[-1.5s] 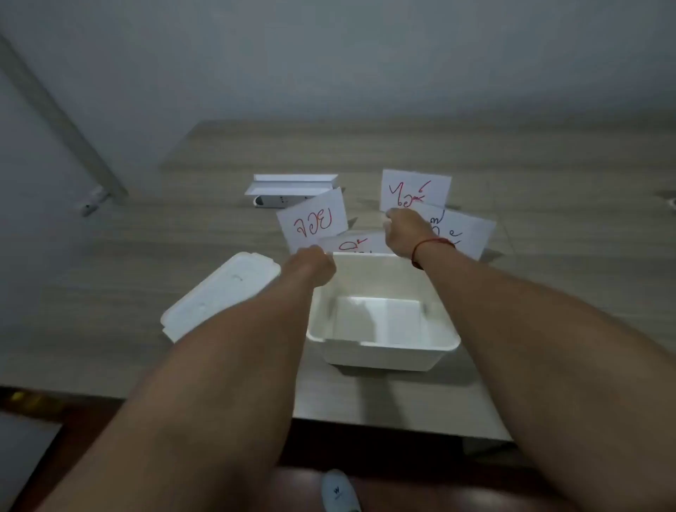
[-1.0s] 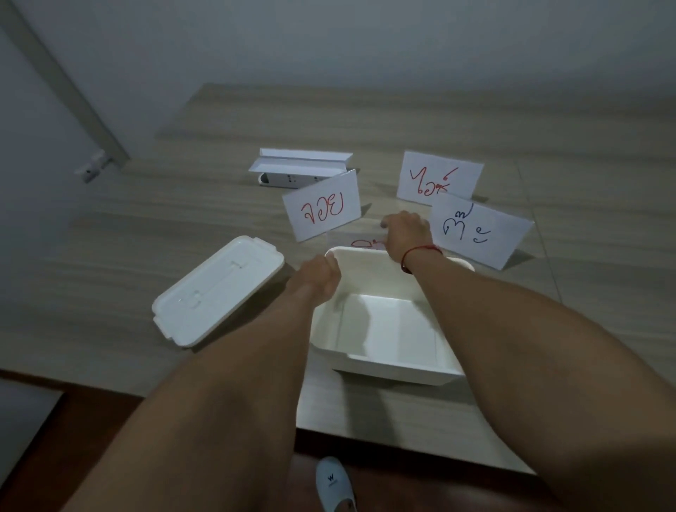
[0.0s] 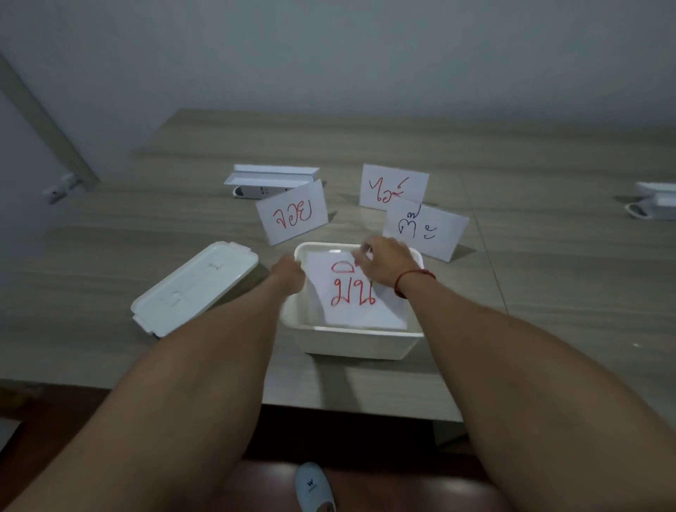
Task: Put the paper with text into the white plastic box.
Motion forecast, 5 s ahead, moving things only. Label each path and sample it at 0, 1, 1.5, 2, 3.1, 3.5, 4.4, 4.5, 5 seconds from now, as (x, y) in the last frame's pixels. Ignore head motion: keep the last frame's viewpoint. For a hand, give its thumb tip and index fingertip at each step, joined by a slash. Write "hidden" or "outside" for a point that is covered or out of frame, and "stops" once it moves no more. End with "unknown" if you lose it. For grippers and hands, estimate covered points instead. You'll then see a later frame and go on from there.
white card with red text มิ้น: (354, 290) hidden hidden hidden (351, 272) stops
white card with dark blue text ต๊ะ: (425, 229) (430, 217) (419, 219) (372, 177) hidden hidden hidden hidden hidden
white card with red text จอย: (293, 213) (293, 213) (293, 213) (293, 213) (302, 209) (299, 171) (355, 248) (352, 255) (352, 255)
white plastic box: (355, 302) (345, 266) (351, 255) (352, 258) (351, 259) (354, 259) (351, 261) (350, 260) (357, 258)
left hand: (298, 265)/(295, 266) (289, 232)/(290, 234) (297, 215)/(295, 217) (295, 226)/(297, 224) (289, 197)/(291, 196) (290, 151)/(291, 155) (360, 218)/(351, 226) (358, 235)/(347, 252) (319, 197)/(309, 206)
right hand: (356, 251)/(361, 260) (386, 207)/(393, 204) (418, 216)/(422, 213) (378, 136)/(380, 142) (347, 227)/(356, 219) (368, 219)/(376, 211) (409, 223)/(401, 217) (408, 223)/(400, 216) (382, 211)/(389, 215)

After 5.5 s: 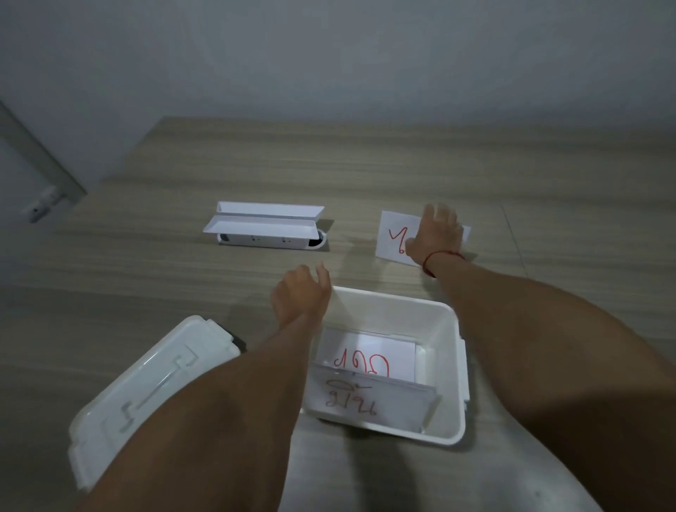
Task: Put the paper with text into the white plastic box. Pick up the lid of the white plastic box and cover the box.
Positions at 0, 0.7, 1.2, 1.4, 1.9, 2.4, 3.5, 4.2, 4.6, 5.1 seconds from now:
white card with red text ไอซ์: (420, 240) (404, 242) (396, 251) (378, 307) (356, 344) hidden hidden hidden hidden hidden
white plastic box: (382, 365) (378, 362) (374, 370) (370, 373) (369, 370) (370, 373) stops
white plastic lid with handle: (154, 397) (154, 397) (154, 397) (154, 397) (154, 397) (154, 397) (153, 400) (92, 254) (214, 232) (362, 274)
left hand: (318, 263)/(307, 283) (320, 270)/(306, 283) (296, 348)/(292, 323) (298, 343)/(296, 326) (291, 347)/(292, 328) (298, 354)/(289, 335) (85, 434)/(76, 458) outside (94, 254)/(87, 254) (255, 269)/(238, 279)
right hand: (413, 239)/(430, 209) (423, 241)/(414, 228) (423, 225)/(431, 224) (392, 285)/(401, 285) (375, 348)/(373, 361) (432, 345)/(460, 325) (183, 360)/(215, 338) (192, 171)/(161, 190) (289, 209)/(303, 203) (452, 246)/(462, 252)

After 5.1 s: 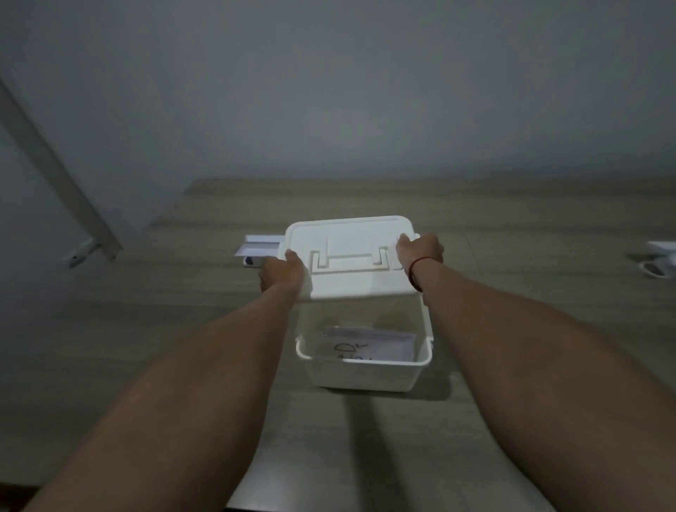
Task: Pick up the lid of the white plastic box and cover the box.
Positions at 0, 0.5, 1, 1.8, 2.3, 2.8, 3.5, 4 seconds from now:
white plastic box: (363, 338) (363, 338) (363, 338) (363, 338) (363, 338) (363, 338) (357, 311) (356, 300)
white plastic lid with handle: (352, 257) (367, 315) (363, 319) (362, 322) (362, 322) (362, 322) (357, 284) (356, 273)
left hand: (286, 251)/(273, 263) (310, 303)/(299, 312) (307, 304)/(298, 316) (308, 308)/(298, 324) (311, 305)/(294, 320) (304, 304)/(304, 317) (306, 271)/(306, 280) (311, 265)/(306, 262)
right hand: (404, 234)/(414, 242) (420, 297)/(433, 303) (415, 301)/(427, 309) (412, 303)/(428, 318) (411, 303)/(428, 323) (414, 303)/(429, 316) (409, 269)/(411, 272) (407, 265)/(411, 259)

